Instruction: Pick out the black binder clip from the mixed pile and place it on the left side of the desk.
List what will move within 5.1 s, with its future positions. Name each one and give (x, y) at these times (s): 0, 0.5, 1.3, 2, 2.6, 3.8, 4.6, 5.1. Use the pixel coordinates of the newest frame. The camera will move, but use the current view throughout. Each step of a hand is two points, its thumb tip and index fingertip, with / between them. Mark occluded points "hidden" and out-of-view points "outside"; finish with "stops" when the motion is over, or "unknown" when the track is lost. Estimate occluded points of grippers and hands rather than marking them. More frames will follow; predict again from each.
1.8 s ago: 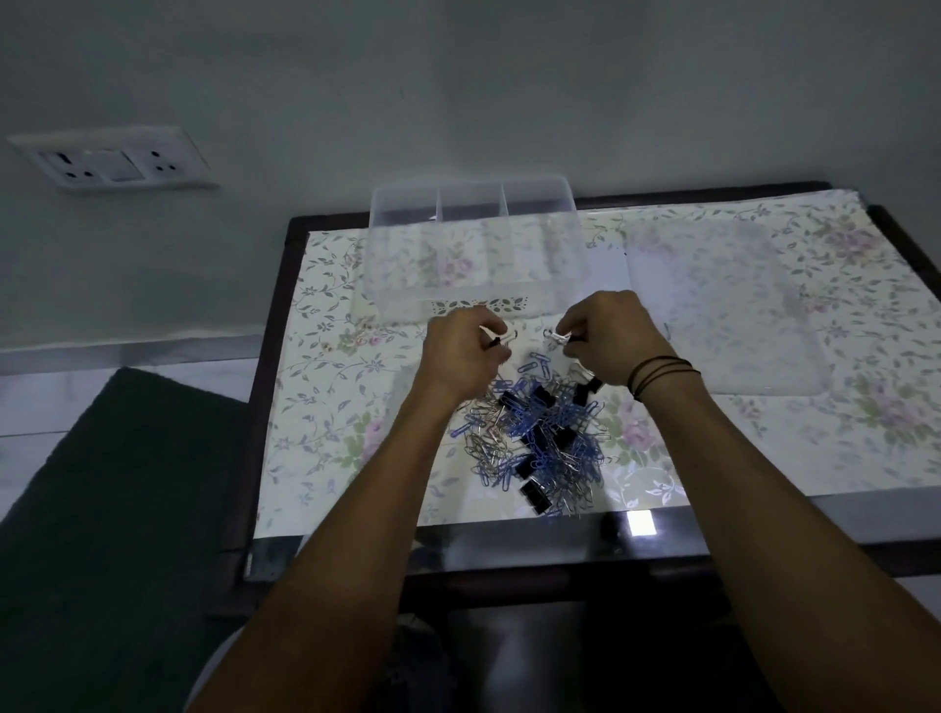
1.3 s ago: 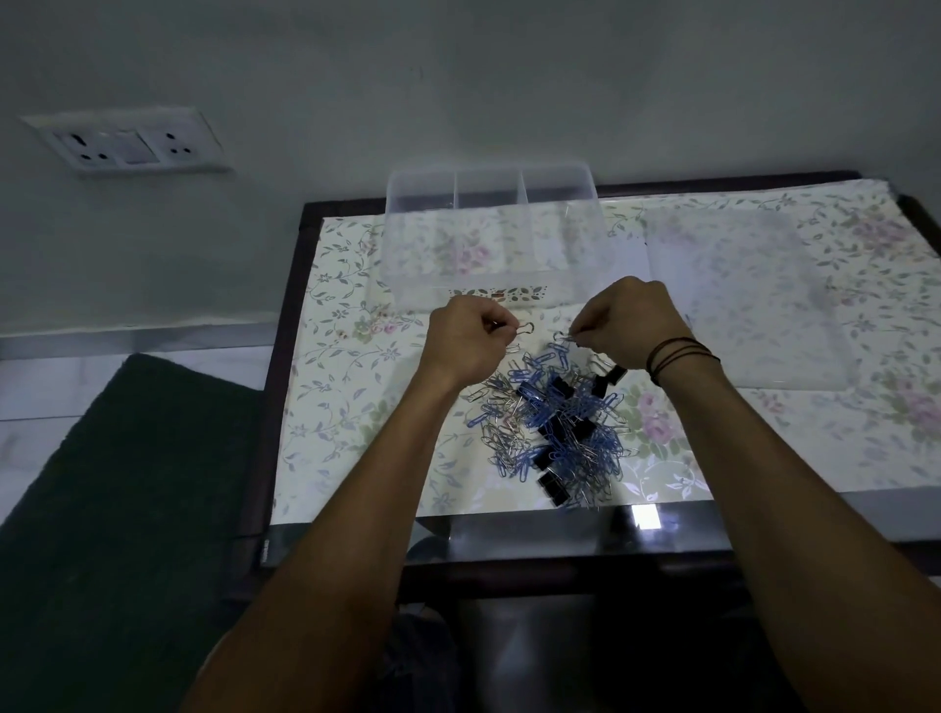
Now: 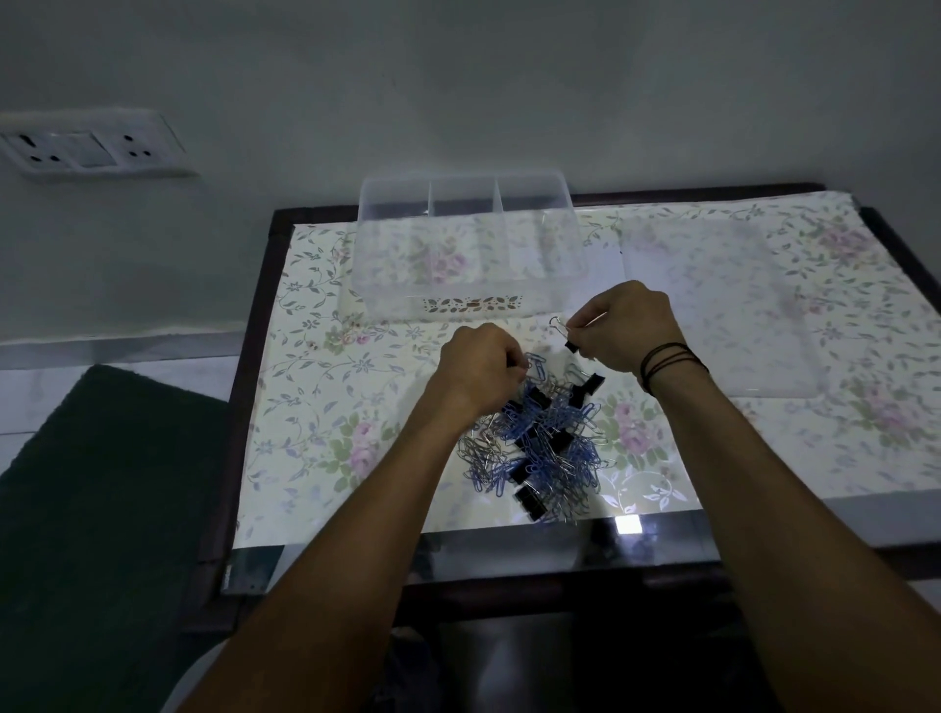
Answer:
black binder clip: hidden (387, 356) (331, 401) stops
black binder clip: (570, 345) (410, 398) (399, 406) (389, 413) stops
black binder clip: (593, 384) (593, 384) (593, 384) (585, 392) (597, 363) (608, 352) (526, 337) (377, 405)
black binder clip: (576, 397) (576, 397) (576, 397) (576, 397) (576, 397) hidden (482, 354) (337, 406)
left hand: (521, 366)/(521, 367) (397, 368)/(402, 367) (449, 364)/(458, 349) (499, 412)/(511, 395) (543, 385)/(567, 348) (576, 414)/(574, 409) (474, 356)/(478, 338) (331, 400)/(322, 391)
right hand: (572, 326)/(569, 330) (420, 383)/(414, 383) (529, 354)/(521, 347) (580, 411)/(581, 381) (606, 377)/(597, 337) (628, 337)/(604, 345) (530, 342)/(519, 339) (364, 398)/(376, 391)

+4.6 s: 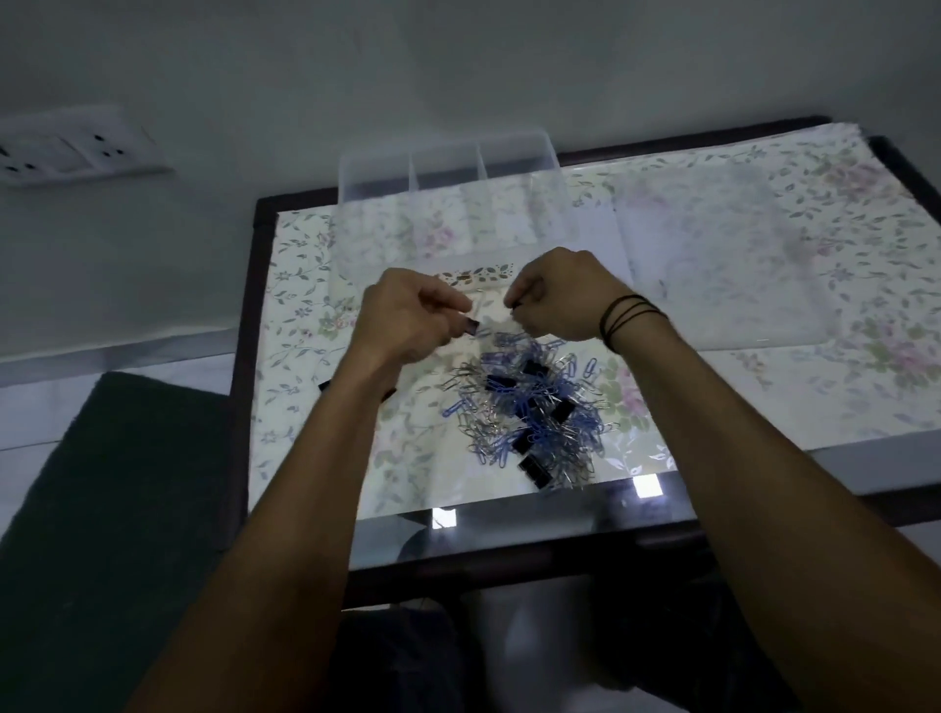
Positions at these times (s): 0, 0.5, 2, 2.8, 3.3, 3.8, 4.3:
black binder clip: (515, 304) (373, 386) (359, 381) stops
black binder clip: (470, 325) (337, 389) (329, 404) stops
black binder clip: hidden hidden hidden (495, 360) (504, 352) (503, 326) (495, 339)
black binder clip: hidden hidden hidden (547, 393) (541, 371) (527, 339) (519, 321)
left hand: (463, 328)/(466, 310) (325, 385)/(317, 378) (503, 400)/(505, 381) (503, 372)/(497, 358) (498, 343)/(503, 346) (492, 318)/(506, 332) (524, 303)/(524, 328)
right hand: (519, 309)/(508, 307) (356, 380)/(369, 372) (530, 392)/(535, 361) (561, 406)/(568, 381) (560, 367)/(573, 356) (549, 320)/(551, 345) (546, 319)/(549, 335)

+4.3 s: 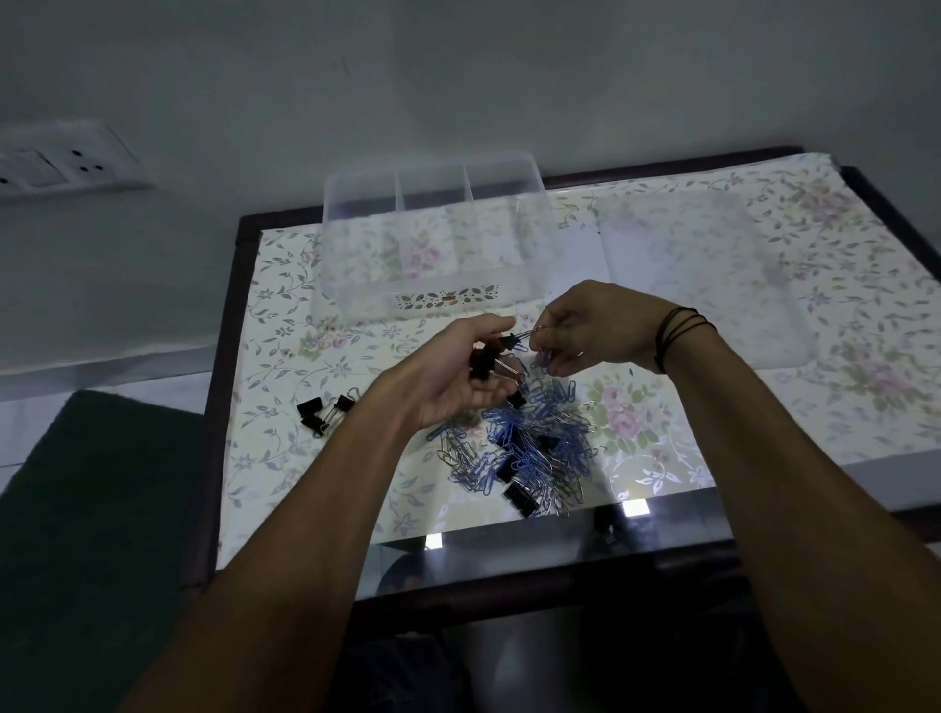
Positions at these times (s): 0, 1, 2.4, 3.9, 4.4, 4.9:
black binder clip: (482, 362) (477, 359) (283, 398) stops
black binder clip: (507, 343) (496, 356) hidden (357, 391) stops
black binder clip: (545, 442) (545, 442) hidden (560, 416) (534, 362) (348, 398)
left hand: (512, 325)/(512, 350) (504, 341)/(510, 332) (283, 328)/(289, 371) (504, 383)/(511, 381) (523, 345)/(524, 338) (338, 387)/(343, 389)
right hand: (534, 342)/(537, 357) (492, 346)/(495, 334) (338, 390)/(342, 372) (564, 406)/(545, 401) (547, 360)/(538, 343) (513, 419)/(514, 385)

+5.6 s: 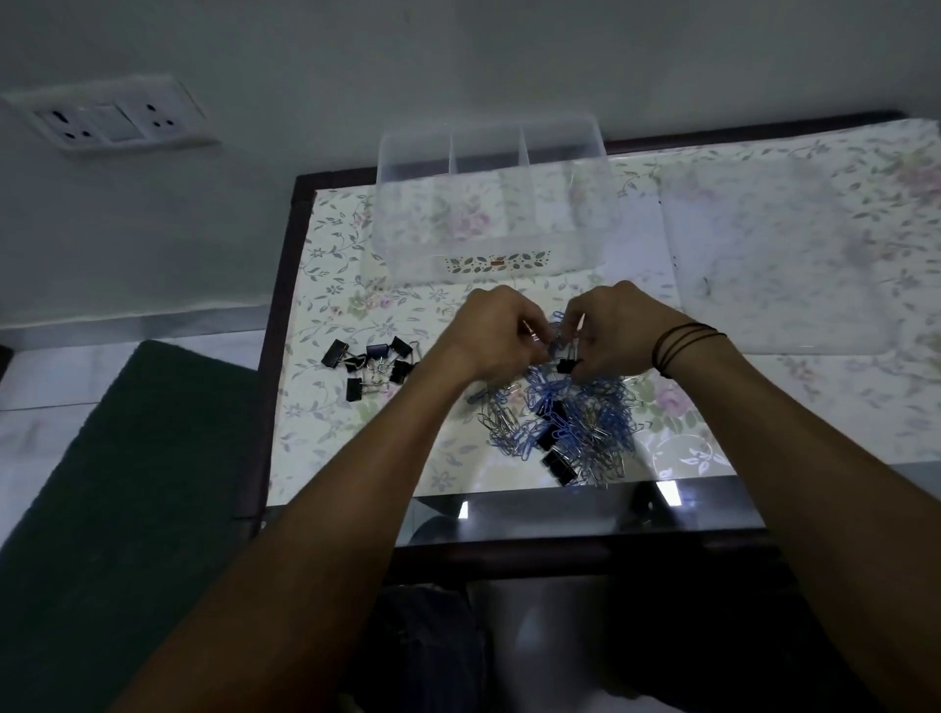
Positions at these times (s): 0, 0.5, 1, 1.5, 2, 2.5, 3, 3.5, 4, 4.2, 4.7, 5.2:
black binder clip: (568, 365) (564, 331) (409, 362) (398, 380) (398, 380) (398, 380) (398, 380) (398, 380) (398, 380) (398, 380) (398, 380) hidden
black binder clip: (559, 468) (559, 468) (559, 468) (562, 448) (565, 429) (551, 356) (493, 333) (483, 334) (439, 326) (395, 347) (369, 348) hidden
black binder clip: (547, 438) (547, 438) (547, 438) (547, 438) (547, 438) (547, 438) (521, 381) (529, 377) (479, 329) (401, 365) (370, 347) hidden
left hand: (544, 354)/(551, 342) (558, 333)/(553, 320) (412, 352)/(408, 346) (448, 340)/(432, 334) (524, 354)/(512, 349) (561, 344)/(562, 352) (500, 322)/(499, 331) (492, 317)/(490, 326) (450, 311)/(441, 315) (375, 333)/(371, 330) (349, 336)/(361, 320) (486, 321)/(487, 306)
right hand: (571, 382)/(565, 346) (568, 352)/(573, 305) (558, 350)/(555, 328) (550, 513)/(532, 420) (570, 423)/(543, 391) (575, 343)/(572, 321) (528, 385)/(520, 365) (530, 400)/(521, 378) (494, 329)/(491, 340) (425, 333)/(422, 346) (402, 340)/(405, 330) (520, 322)/(528, 313)

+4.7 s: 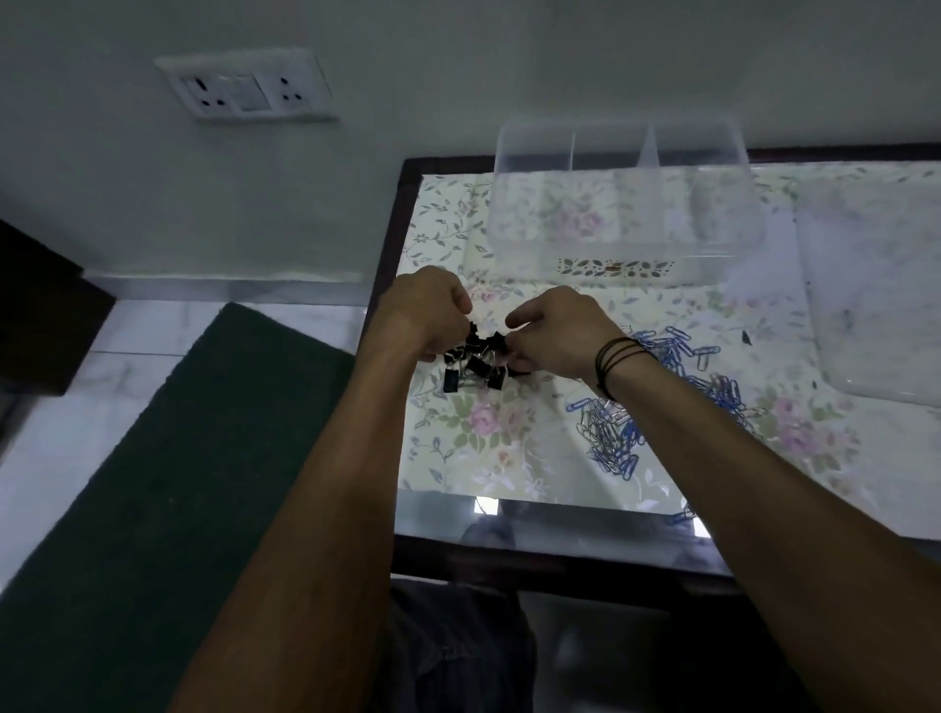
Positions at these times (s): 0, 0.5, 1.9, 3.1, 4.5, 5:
black binder clip: (661, 399) (661, 399) (661, 399) (662, 405) (673, 297) (524, 272)
left hand: (456, 327)/(471, 312) (605, 330)/(607, 314) (603, 299)/(601, 289) (652, 369)/(642, 350) (667, 310)/(665, 300) (517, 281)/(521, 275)
right hand: (511, 338)/(510, 328) (637, 335)/(644, 326) (623, 337)/(629, 305) (671, 423)/(664, 396) (672, 316)/(683, 311) (544, 297)/(561, 286)

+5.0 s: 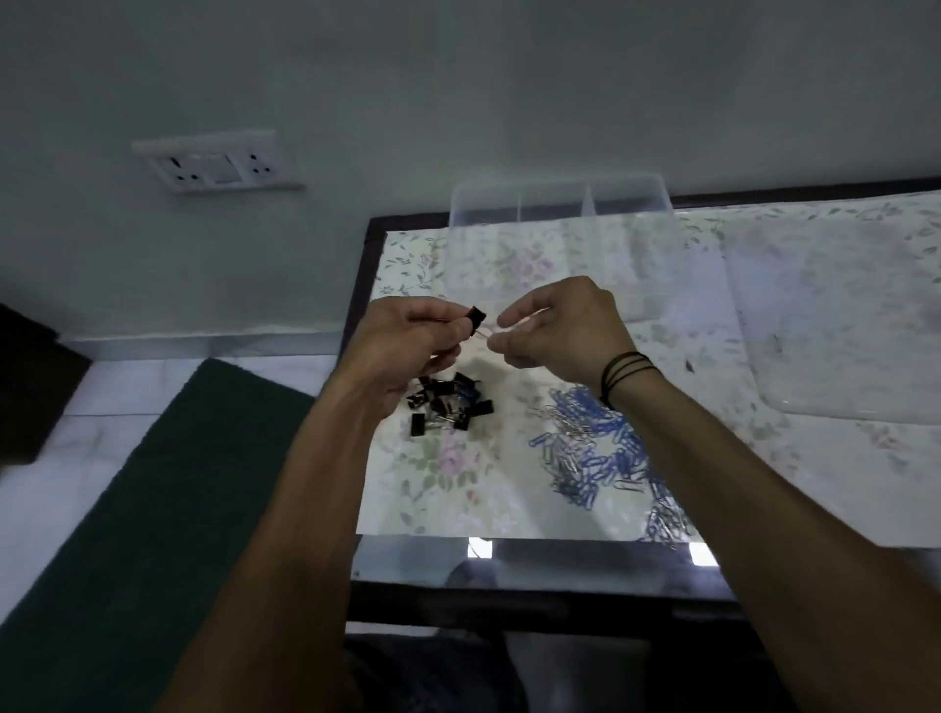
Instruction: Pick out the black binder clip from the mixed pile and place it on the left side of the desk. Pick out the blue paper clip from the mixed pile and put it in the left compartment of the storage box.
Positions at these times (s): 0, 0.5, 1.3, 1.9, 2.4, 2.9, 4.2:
black binder clip: (475, 319) (412, 380) hidden hidden hidden hidden hidden
bunch of blue and silver paper clips: (598, 448) (598, 448) (598, 448) (631, 420) (624, 415) (616, 418) (599, 364)
left hand: (467, 328)/(470, 322) (403, 385)/(403, 387) (552, 524)/(555, 400) (614, 460)/(597, 426) (652, 495)/(608, 477) (587, 388)/(540, 352) (598, 381)/(603, 364)
right hand: (491, 342)/(506, 330) (459, 402)/(456, 394) (684, 557)/(697, 412) (638, 478)/(656, 383) (718, 391)/(710, 365) (667, 407)/(673, 364) (613, 376)/(609, 359)

